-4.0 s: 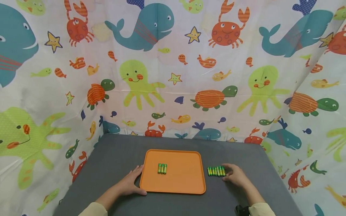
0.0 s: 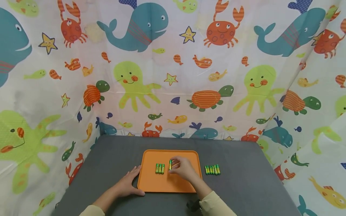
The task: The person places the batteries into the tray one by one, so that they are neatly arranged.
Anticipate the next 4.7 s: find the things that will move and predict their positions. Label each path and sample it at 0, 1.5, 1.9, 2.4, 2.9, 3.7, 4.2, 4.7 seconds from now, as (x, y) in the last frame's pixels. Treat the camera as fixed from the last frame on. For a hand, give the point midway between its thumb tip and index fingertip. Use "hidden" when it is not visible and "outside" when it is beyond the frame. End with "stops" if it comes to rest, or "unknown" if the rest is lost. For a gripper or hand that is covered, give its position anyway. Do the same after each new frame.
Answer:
green and yellow battery: (170, 164) (165, 169) stops
right hand: (171, 165) (167, 167) (171, 164) (174, 159) (190, 159) (212, 164) (218, 169) (218, 170)

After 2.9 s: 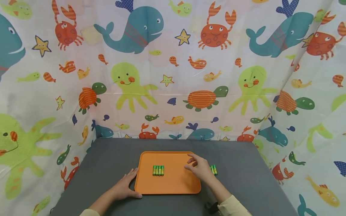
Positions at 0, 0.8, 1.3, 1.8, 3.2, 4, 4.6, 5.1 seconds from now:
green and yellow battery: (215, 169) (215, 169) (215, 169) (215, 170) (207, 161) (187, 161) (176, 163) (167, 167)
right hand: (187, 159) (209, 164) (215, 169) (215, 169) (207, 161) (188, 160) (177, 163) (168, 167)

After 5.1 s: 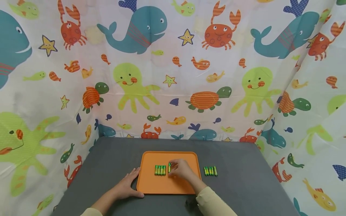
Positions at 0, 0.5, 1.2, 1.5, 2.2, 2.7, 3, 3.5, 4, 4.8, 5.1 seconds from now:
green and yellow battery: (215, 171) (215, 171) (215, 171) (215, 171) (215, 171) (215, 171) (215, 171) (215, 171) (215, 171) (218, 169) (215, 164)
right hand: (170, 167) (167, 169) (168, 169) (170, 168) (180, 162) (193, 160) (202, 161) (214, 168) (215, 171) (218, 168) (215, 163)

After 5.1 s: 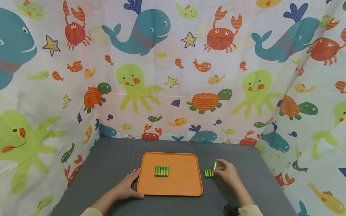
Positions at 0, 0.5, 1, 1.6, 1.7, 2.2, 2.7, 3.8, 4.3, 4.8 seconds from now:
green and yellow battery: (215, 165) (205, 162) (192, 161) (183, 164) (181, 165) (173, 170) (170, 172) stops
right hand: (215, 164) (205, 161) (192, 161) (183, 164) (182, 164) (173, 169) (170, 171) (180, 165) (193, 164) (210, 168)

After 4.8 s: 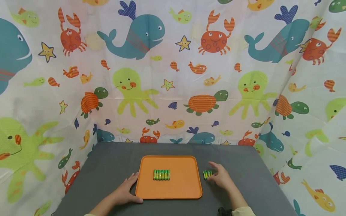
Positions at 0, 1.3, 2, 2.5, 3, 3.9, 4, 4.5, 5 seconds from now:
green and yellow battery: (211, 173) (213, 172) (198, 168) (184, 169) (174, 172) (171, 174) stops
right hand: (209, 169) (213, 172) (198, 167) (183, 168) (175, 172) (171, 174) (172, 173) (180, 164) (192, 164)

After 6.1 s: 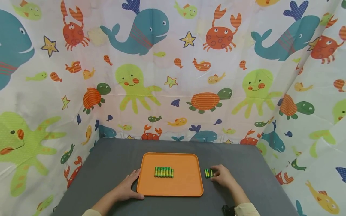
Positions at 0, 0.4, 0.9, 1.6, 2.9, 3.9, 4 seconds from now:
green and yellow battery: (211, 173) (213, 171) (211, 165) (197, 162) (176, 171) stops
right hand: (212, 173) (213, 170) (211, 164) (196, 162) (176, 170) (180, 169) (182, 167)

